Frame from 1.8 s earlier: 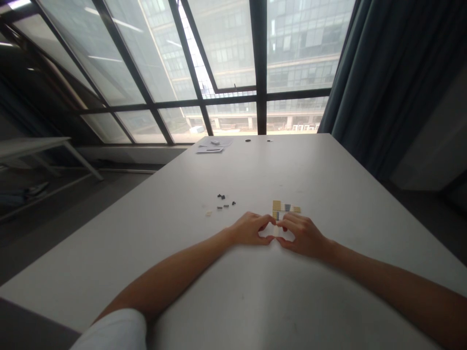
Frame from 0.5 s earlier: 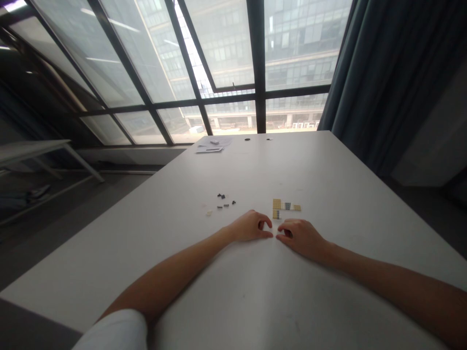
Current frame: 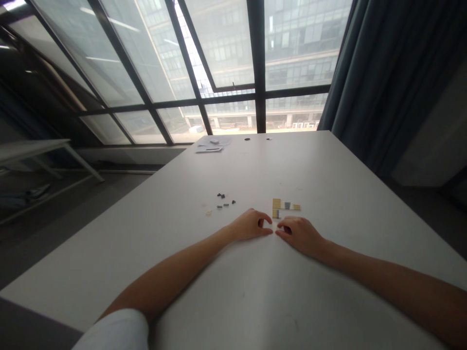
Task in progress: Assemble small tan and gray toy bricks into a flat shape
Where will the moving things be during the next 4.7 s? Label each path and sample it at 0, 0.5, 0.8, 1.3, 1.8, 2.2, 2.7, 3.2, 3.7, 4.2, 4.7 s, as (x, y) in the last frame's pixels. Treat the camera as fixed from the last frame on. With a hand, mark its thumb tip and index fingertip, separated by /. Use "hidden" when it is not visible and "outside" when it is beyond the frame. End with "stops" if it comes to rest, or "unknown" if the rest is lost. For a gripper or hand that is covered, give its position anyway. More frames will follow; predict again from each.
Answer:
left hand: (272, 233)/(272, 226) (273, 231)/(272, 225) (272, 231)/(272, 225) (273, 230)/(273, 225) (273, 230)/(272, 226) (271, 219)/(266, 223) (264, 213)/(258, 221) (263, 213)/(259, 221) (263, 213)/(256, 220) (224, 230)/(226, 223) (232, 230)/(232, 227)
right hand: (278, 230)/(279, 232) (279, 228)/(279, 231) (279, 228)/(279, 230) (279, 228)/(280, 230) (279, 228)/(279, 230) (281, 219)/(287, 231) (313, 194)/(304, 188) (311, 197)/(303, 193) (310, 198)/(303, 194) (309, 198)/(304, 194) (306, 197)/(303, 194)

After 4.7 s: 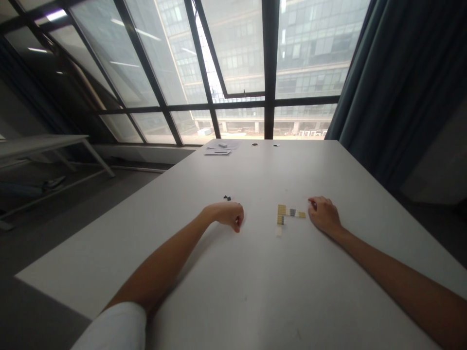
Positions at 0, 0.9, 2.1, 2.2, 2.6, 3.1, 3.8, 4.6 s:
white flat toy brick: hidden (244, 219) (251, 220) (251, 220) (251, 220) (256, 222) (269, 222) (276, 228)
left hand: (237, 232)/(237, 229) (242, 220)/(243, 219) (248, 217)/(249, 216) (245, 221)/(255, 217) (246, 220)/(259, 217) (251, 227)/(259, 221) (268, 229)/(271, 218) (275, 235)/(278, 223)
right hand: (312, 205)/(309, 201) (311, 205)/(309, 201) (312, 205)/(309, 201) (311, 205)/(309, 201) (311, 205)/(309, 201) (311, 205)/(310, 197) (300, 208)/(297, 205) (282, 232)/(281, 226)

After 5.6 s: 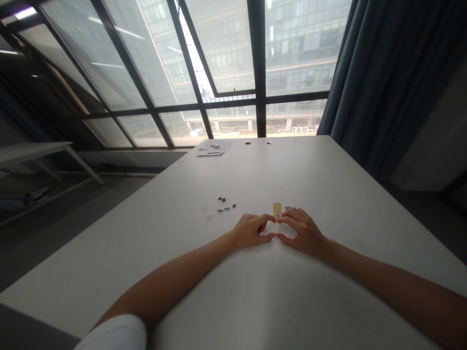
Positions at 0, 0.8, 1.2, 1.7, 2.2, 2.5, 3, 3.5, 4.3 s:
left hand: (273, 235)/(274, 223) (274, 235)/(275, 223) (274, 235)/(275, 224) (274, 236)/(275, 223) (275, 236)/(275, 224) (274, 234)/(274, 222) (270, 232)/(269, 232) stops
right hand: (279, 232)/(279, 225) (279, 233)/(279, 225) (279, 233)/(279, 225) (279, 233)/(279, 226) (280, 233)/(280, 226) (282, 231)/(281, 225) (285, 234)/(283, 230) (285, 235)/(286, 234) (284, 233)/(285, 234)

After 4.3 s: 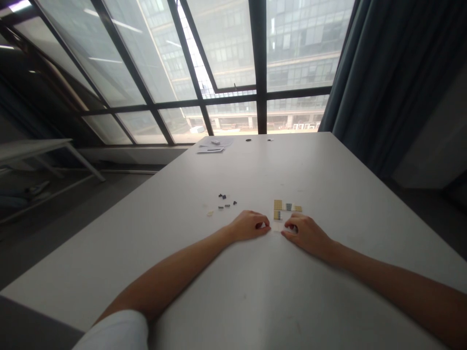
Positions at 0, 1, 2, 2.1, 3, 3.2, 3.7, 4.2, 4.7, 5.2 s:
left hand: (269, 229)/(268, 229) (264, 218)/(261, 222) (263, 216)/(258, 222) (264, 216)/(258, 222) (264, 216)/(257, 222) (262, 215)/(256, 220) (224, 192)/(224, 192) (219, 197)/(225, 195) (221, 198)/(228, 197) (228, 195)/(231, 194)
right hand: (284, 230)/(286, 231) (303, 201)/(298, 203) (309, 196)/(306, 193) stops

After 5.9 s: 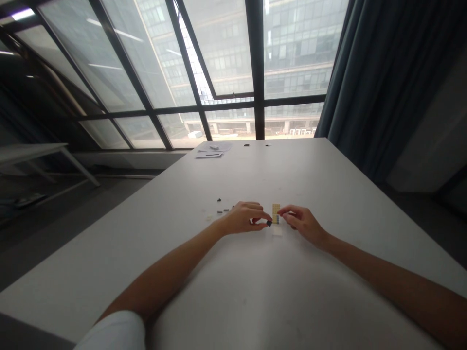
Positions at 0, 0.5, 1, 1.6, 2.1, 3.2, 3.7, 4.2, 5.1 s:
dark gray toy brick: (269, 224) (279, 233) (279, 233) (277, 228) (278, 225) (276, 227) (276, 227) (276, 227) (287, 216)
left hand: (267, 224)/(271, 222) (273, 234)/(280, 233) (273, 233)/(277, 232) (270, 231)/(275, 229) (275, 229)/(276, 218) (272, 230)/(274, 226) (271, 230)/(274, 226) (272, 231)/(273, 227) (264, 217)/(271, 219)
right hand: (282, 215)/(278, 215) (278, 227)/(279, 234) (281, 227)/(275, 233) (279, 226)/(275, 233) (281, 227)/(280, 225) (279, 228)/(277, 227) (279, 229)/(277, 227) (279, 230)/(278, 228) (289, 216)/(288, 216)

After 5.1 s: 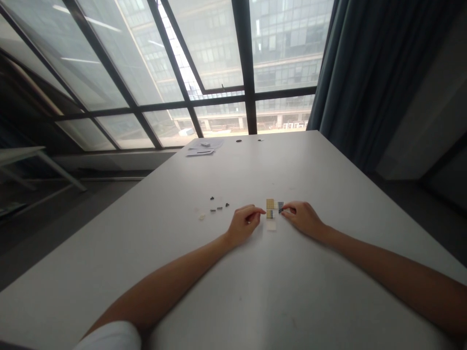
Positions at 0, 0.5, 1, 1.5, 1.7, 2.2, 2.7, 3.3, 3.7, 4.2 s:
left hand: (258, 214)/(265, 215) (259, 215)/(266, 218) (259, 215)/(266, 218) (259, 216)/(266, 218) (258, 214)/(265, 217) (258, 211)/(264, 214) (254, 207)/(260, 209) (252, 204)/(257, 206) (248, 199)/(252, 199) (242, 201)/(244, 201)
right hand: (283, 211)/(282, 210) (283, 213)/(280, 211) (283, 212)/(281, 213) (284, 212)/(282, 213) (288, 205)/(288, 212) (290, 202)/(293, 213) (291, 200)/(295, 212) (297, 200)/(296, 210) (319, 193)/(311, 197) (321, 193)/(309, 200)

